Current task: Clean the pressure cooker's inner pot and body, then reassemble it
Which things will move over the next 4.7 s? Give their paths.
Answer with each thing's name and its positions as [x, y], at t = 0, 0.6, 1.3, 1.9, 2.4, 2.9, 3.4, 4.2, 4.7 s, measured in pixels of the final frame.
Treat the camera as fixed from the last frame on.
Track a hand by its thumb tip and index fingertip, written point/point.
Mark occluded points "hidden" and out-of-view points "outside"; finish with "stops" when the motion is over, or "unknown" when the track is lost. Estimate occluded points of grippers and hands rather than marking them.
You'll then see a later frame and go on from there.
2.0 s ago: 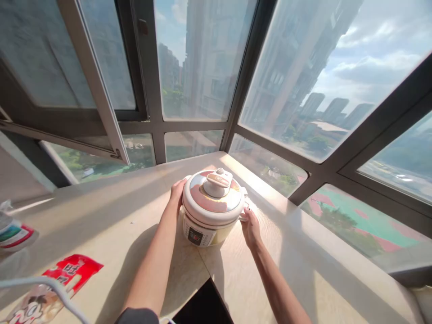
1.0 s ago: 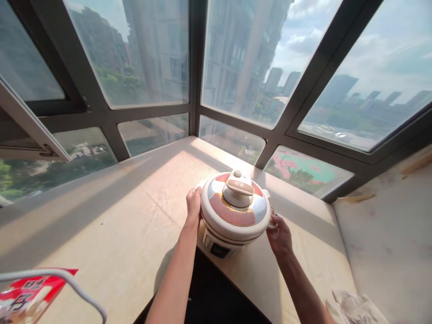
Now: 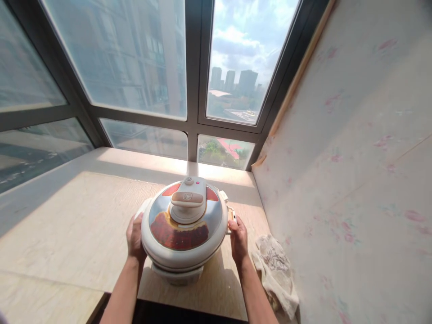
cream and gold pressure cooker body: [182, 261] [182, 261] [182, 263] [181, 263] [184, 265] [182, 263] [180, 261] [187, 246] [184, 247]
round pressure cooker lid with knob: [185, 219] [187, 218] [182, 223] [182, 220] [185, 221] [183, 219] [184, 212] [226, 167] [228, 180]
right hand: [229, 219]/[224, 216] [229, 218]/[225, 213] [168, 200]/[173, 188] [169, 203]/[179, 197] [171, 199]/[182, 191] [171, 200]/[183, 191] [183, 184]/[193, 183] [228, 146]/[231, 151] [231, 167]/[235, 167]

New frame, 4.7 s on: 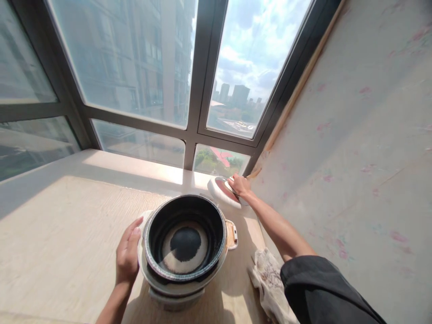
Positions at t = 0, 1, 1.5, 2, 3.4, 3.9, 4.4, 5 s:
cream and gold pressure cooker body: [182, 265] [185, 249] [185, 250] [187, 257] [132, 261] stops
round pressure cooker lid with knob: [226, 192] [231, 203] [233, 205] [233, 205] [232, 210] stops
black-lined inner pot: [185, 238] [185, 238] [185, 238] [185, 238] [136, 233] [132, 239] [123, 230] [256, 255]
left hand: [138, 228]/[142, 220] [138, 227]/[140, 223] [138, 227]/[140, 223] [136, 228]/[139, 223] [90, 222]/[93, 216] [93, 235]/[97, 226] unknown
right hand: [230, 179]/[233, 179] [229, 191]/[233, 190] [227, 194]/[230, 192] [226, 196]/[229, 193] [186, 211]/[183, 210] [174, 218]/[175, 212] [178, 214]/[174, 203] [302, 262]/[298, 238]

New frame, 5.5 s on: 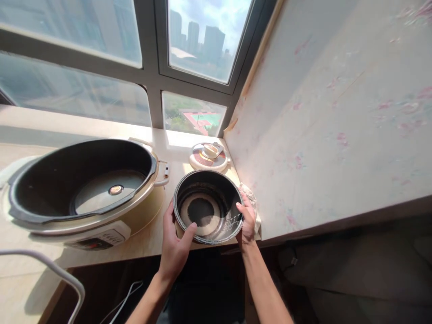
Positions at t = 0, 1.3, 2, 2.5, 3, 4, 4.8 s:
off-white patterned cloth: [251, 205] [251, 205] [241, 207] [246, 195] [189, 221] [199, 192] [218, 209]
left hand: [194, 220]/[175, 200] [185, 223]/[170, 209] [183, 227]/[171, 210] [179, 224]/[170, 210] [170, 225]/[172, 210] [185, 222]/[173, 207] unknown
right hand: [238, 202]/[239, 188] [239, 201]/[238, 192] [238, 206]/[237, 199] [245, 194]/[245, 181] [188, 220]/[174, 197] [208, 189]/[196, 182] [213, 211]/[207, 214]

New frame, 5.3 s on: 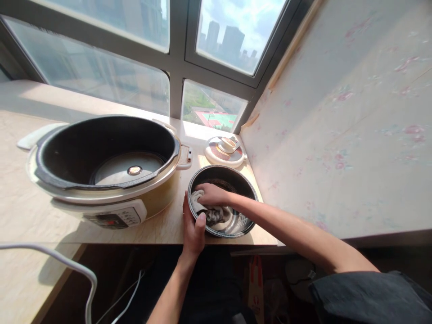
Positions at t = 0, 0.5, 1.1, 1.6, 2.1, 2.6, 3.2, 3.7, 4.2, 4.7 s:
off-white patterned cloth: [211, 210] [227, 205] [218, 212] [221, 216] [227, 185] [198, 194] [237, 209] [210, 215] [199, 212] [200, 212]
left hand: [201, 213]/[189, 192] [202, 211]/[194, 191] [202, 212]/[196, 193] [201, 213]/[194, 193] [203, 212]/[193, 190] [201, 213]/[191, 194] [198, 212]/[192, 192] [207, 214]/[202, 199] unknown
right hand: [200, 202]/[194, 200] [223, 198]/[216, 195] [212, 200]/[209, 200] [219, 222]/[206, 211] [234, 183]/[225, 184] [192, 198]/[192, 203] [243, 195]/[232, 196] [208, 208]/[198, 198] [203, 217]/[196, 208] [200, 218]/[196, 207]

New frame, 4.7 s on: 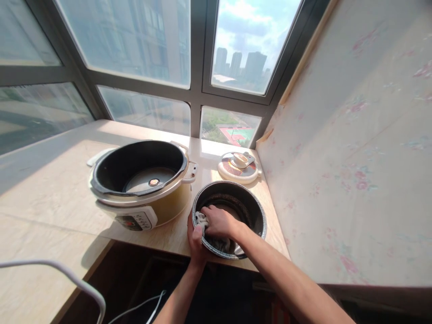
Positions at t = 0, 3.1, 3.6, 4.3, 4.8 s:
off-white patterned cloth: [206, 225] hidden [218, 219] [242, 209] [149, 250]

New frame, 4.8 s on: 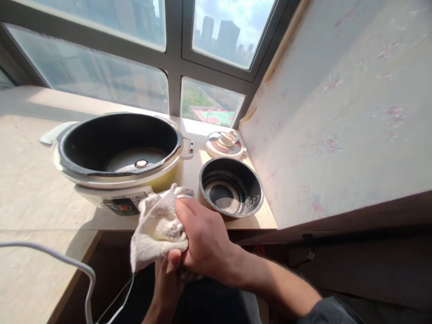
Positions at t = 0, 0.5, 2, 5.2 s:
black-lined inner pot: [231, 187] [231, 187] [233, 190] [242, 166]
off-white patterned cloth: [159, 227] [169, 230] [190, 204] [255, 207]
left hand: [168, 246]/[170, 217] [173, 221]/[169, 216] [194, 205]/[182, 202] [252, 228]/[244, 194]
right hand: [169, 243]/[171, 224] [194, 303]/[190, 217] [254, 208]/[254, 186] [276, 221]/[272, 203]

